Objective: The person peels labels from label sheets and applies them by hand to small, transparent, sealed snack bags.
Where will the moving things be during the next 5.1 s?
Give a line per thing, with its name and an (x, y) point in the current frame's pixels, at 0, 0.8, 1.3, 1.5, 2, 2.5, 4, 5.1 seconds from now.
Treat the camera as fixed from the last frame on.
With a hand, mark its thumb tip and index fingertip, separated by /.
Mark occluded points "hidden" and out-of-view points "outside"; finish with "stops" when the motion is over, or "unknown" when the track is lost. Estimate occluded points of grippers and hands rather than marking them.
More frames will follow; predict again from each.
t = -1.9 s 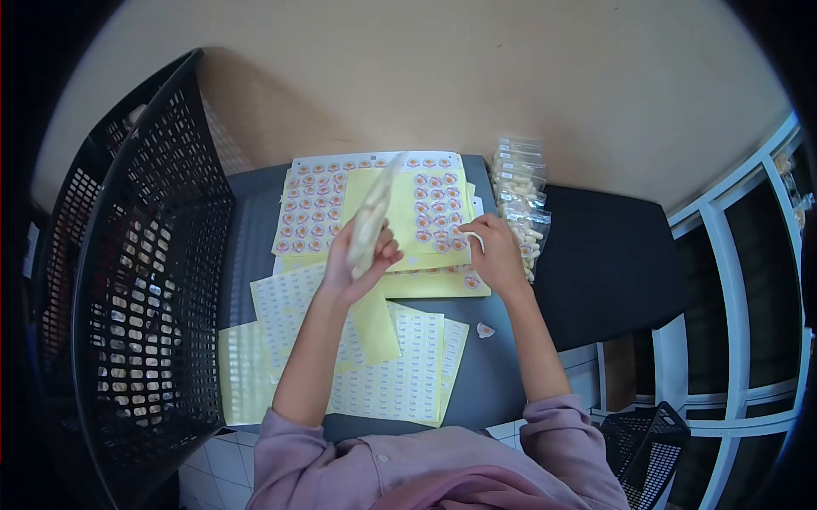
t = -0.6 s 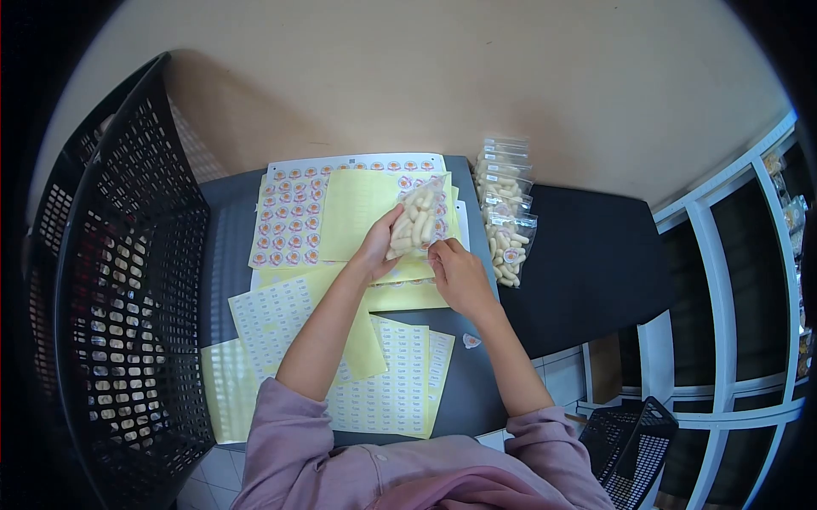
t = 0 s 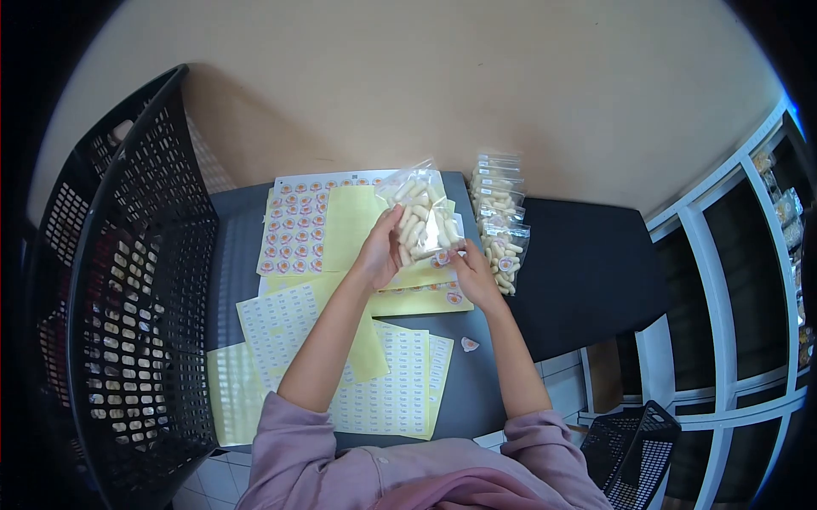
clear bag of pale snack sticks: (423, 222) (344, 305) (336, 318) (336, 315) (335, 308) (366, 307) (528, 285) (509, 278)
round pink and orange sticker: (442, 258) (352, 310) (339, 327) (339, 323) (335, 316) (368, 318) (527, 291) (509, 285)
left hand: (397, 205)/(418, 207) (360, 331)/(336, 269) (353, 345)/(330, 278) unknown
right hand: (452, 253)/(451, 252) (371, 296)/(368, 291) (349, 312)/(353, 304) (348, 310)/(355, 301) (352, 306)/(350, 295) (373, 324)/(426, 256) (528, 294)/(532, 284) (537, 289)/(556, 278)

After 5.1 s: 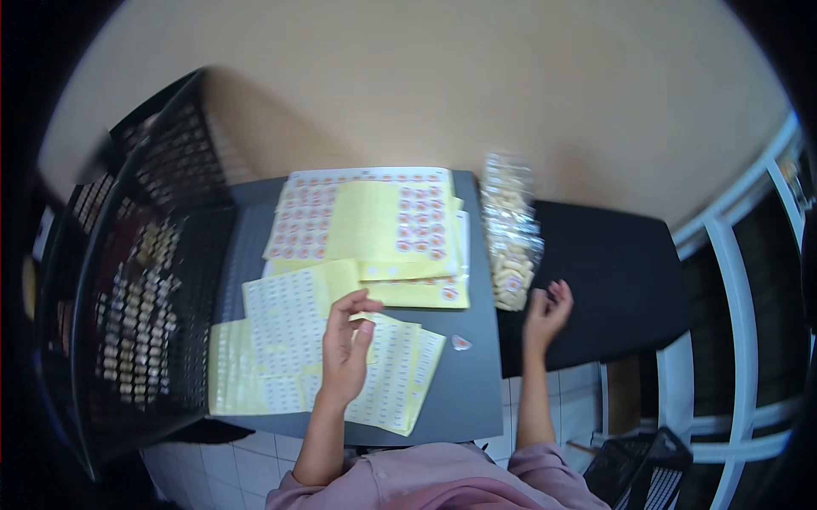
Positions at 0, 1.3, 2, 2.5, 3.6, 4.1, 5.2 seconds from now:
clear bag of pale snack sticks: hidden (145, 358) hidden (263, 305) (270, 328) (263, 324) (277, 306)
left hand: (367, 320)/(364, 293) (188, 486)/(174, 484) (237, 469)/(235, 451) (246, 387)/(227, 332) (290, 348)/(266, 308) (292, 347)/(264, 307) (291, 322)/(274, 290)
right hand: (541, 292)/(562, 282) (160, 352)/(137, 359) unknown

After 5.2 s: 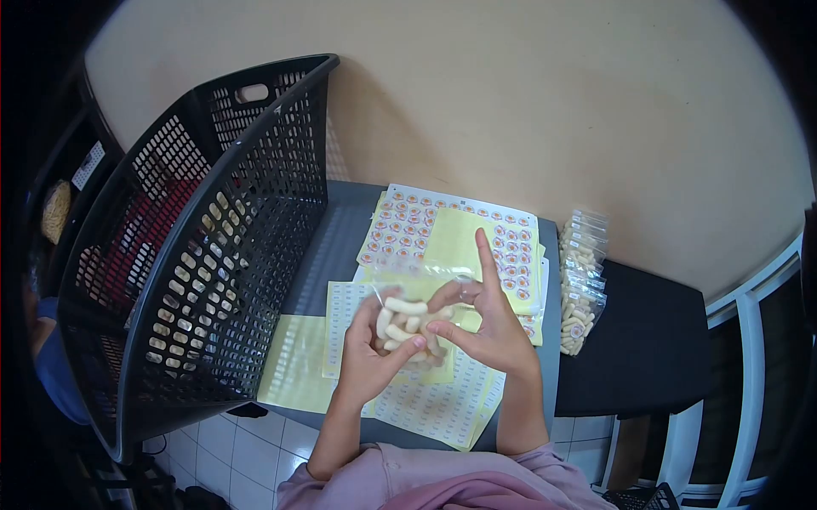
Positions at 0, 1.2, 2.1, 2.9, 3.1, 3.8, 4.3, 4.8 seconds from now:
clear bag of pale snack sticks: (414, 319) (398, 349) (398, 347) (406, 334) (384, 336) (364, 390) (361, 385) (365, 382)
left hand: (423, 336)/(408, 303) (381, 334)/(375, 322) (399, 335)/(369, 308) (357, 314)/(327, 259) (329, 315)/(332, 292) (410, 357)/(400, 341) (406, 350)/(397, 340) (407, 346)/(397, 344)
right hand: (431, 320)/(479, 233) (415, 332)/(417, 310) (404, 338)/(407, 329) (440, 297)/(421, 298) (416, 316)/(391, 308) (435, 340)/(454, 332) (426, 340)/(426, 331) (418, 343)/(422, 322)

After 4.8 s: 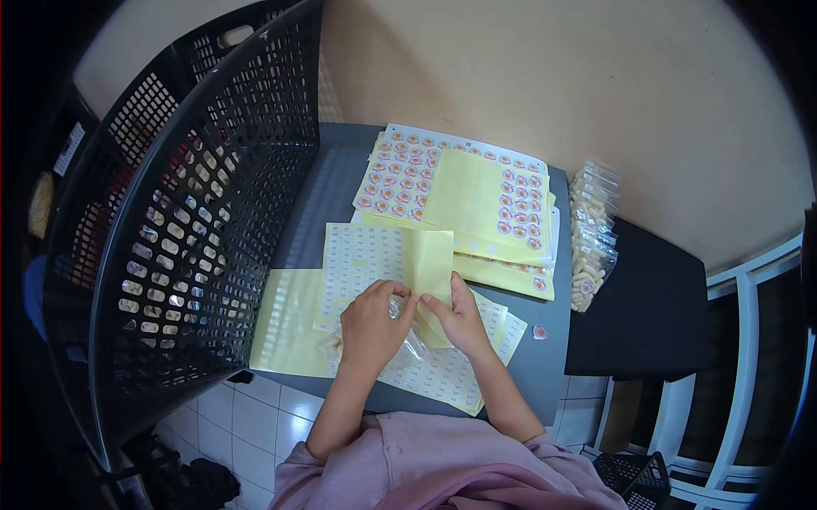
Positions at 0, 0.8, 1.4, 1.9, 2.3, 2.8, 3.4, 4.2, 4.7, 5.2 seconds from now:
clear bag of pale snack sticks: (366, 343) (371, 343) (380, 354) (378, 371) (424, 351) (504, 347) (529, 330) (528, 319) (519, 330) (443, 234)
small white rectangular label: (406, 298) (407, 295) (408, 291) (427, 330) (484, 297) (594, 280) (511, 307) (506, 296) (505, 298) hidden
left hand: (413, 300)/(401, 297) (413, 300)/(401, 298) (397, 298)/(392, 293) (420, 330)/(403, 287) (445, 304)/(435, 272) (501, 340)/(512, 295) (515, 320)/(521, 291) (515, 317)/(521, 281) (510, 317)/(520, 283) (460, 197)/(463, 212)
right hand: (424, 296)/(428, 273) (422, 298)/(429, 274) (449, 277)/(468, 256) (429, 330)/(417, 326) (478, 332)/(479, 297) (532, 333)/(587, 289) (527, 317)/(530, 312) (515, 302)/(537, 300) (519, 303)/(561, 285) (560, 260)/(560, 252)

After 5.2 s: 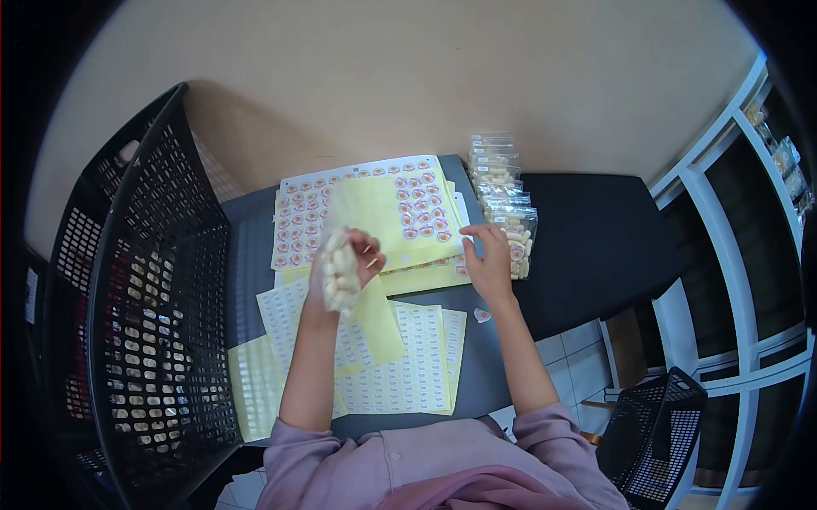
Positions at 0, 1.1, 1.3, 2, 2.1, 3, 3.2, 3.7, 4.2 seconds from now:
clear bag of pale snack sticks: (340, 266) (403, 235) (401, 234) (403, 235) (404, 236) (458, 240) (450, 253) (453, 276) (456, 276)
small white rectangular label: hidden hidden hidden hidden hidden (444, 210) (421, 228) (423, 230) (427, 235)
round pink and orange sticker: (443, 236) (444, 228) (444, 229) (452, 230) (458, 231) (497, 241) (491, 251) (485, 302) (492, 308)
left hand: (341, 228)/(349, 240) (398, 212)/(420, 210) (398, 213)/(420, 211) (397, 213)/(421, 211) (398, 213)/(420, 212) (446, 226)/(454, 220) (447, 265)/(442, 238) (454, 312)/(443, 264) (459, 317)/(444, 266)
right hand: (468, 242)/(465, 235) (444, 238)/(447, 240) (448, 238)/(450, 241) (461, 233)/(463, 237) (469, 231)/(470, 234) (500, 249)/(479, 239) (498, 258)/(494, 246) (481, 321)/(475, 320) (479, 320)/(476, 318)

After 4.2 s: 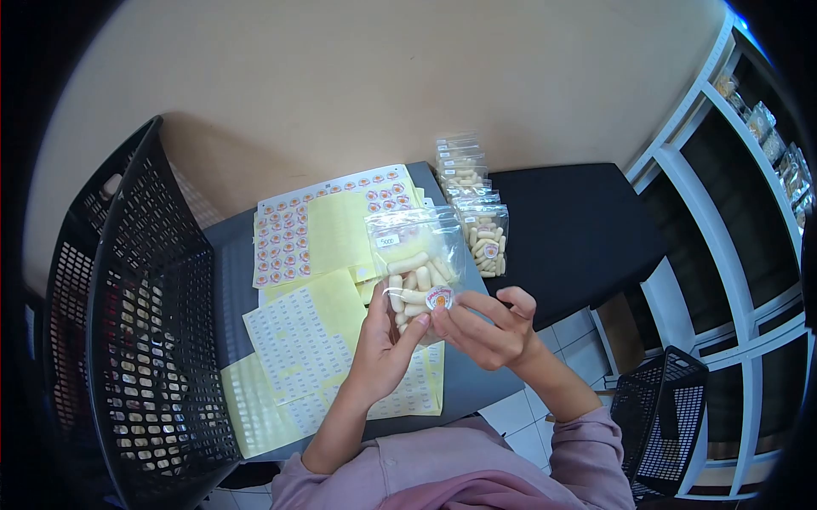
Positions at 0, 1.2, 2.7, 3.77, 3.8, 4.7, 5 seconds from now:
clear bag of pale snack sticks: (419, 277) (431, 285) (503, 287) (494, 255) (493, 256) hidden hidden
small white rectangular label: (387, 240) (394, 243) (479, 266) (476, 235) (475, 235) hidden hidden
round pink and orange sticker: (440, 300) (439, 303) (505, 307) (499, 266) (498, 267) hidden hidden
left hand: (425, 315)/(407, 268) (428, 296)/(418, 269) (503, 313)/(474, 270) (433, 307)/(410, 276) (433, 308)/(409, 277) (251, 509)/(244, 499) outside
right hand: (446, 316)/(440, 314) (445, 328)/(454, 291) (503, 322)/(503, 293) (498, 277)/(514, 249) (497, 279)/(514, 249) (81, 176)/(67, 143) (56, 372)/(52, 366)

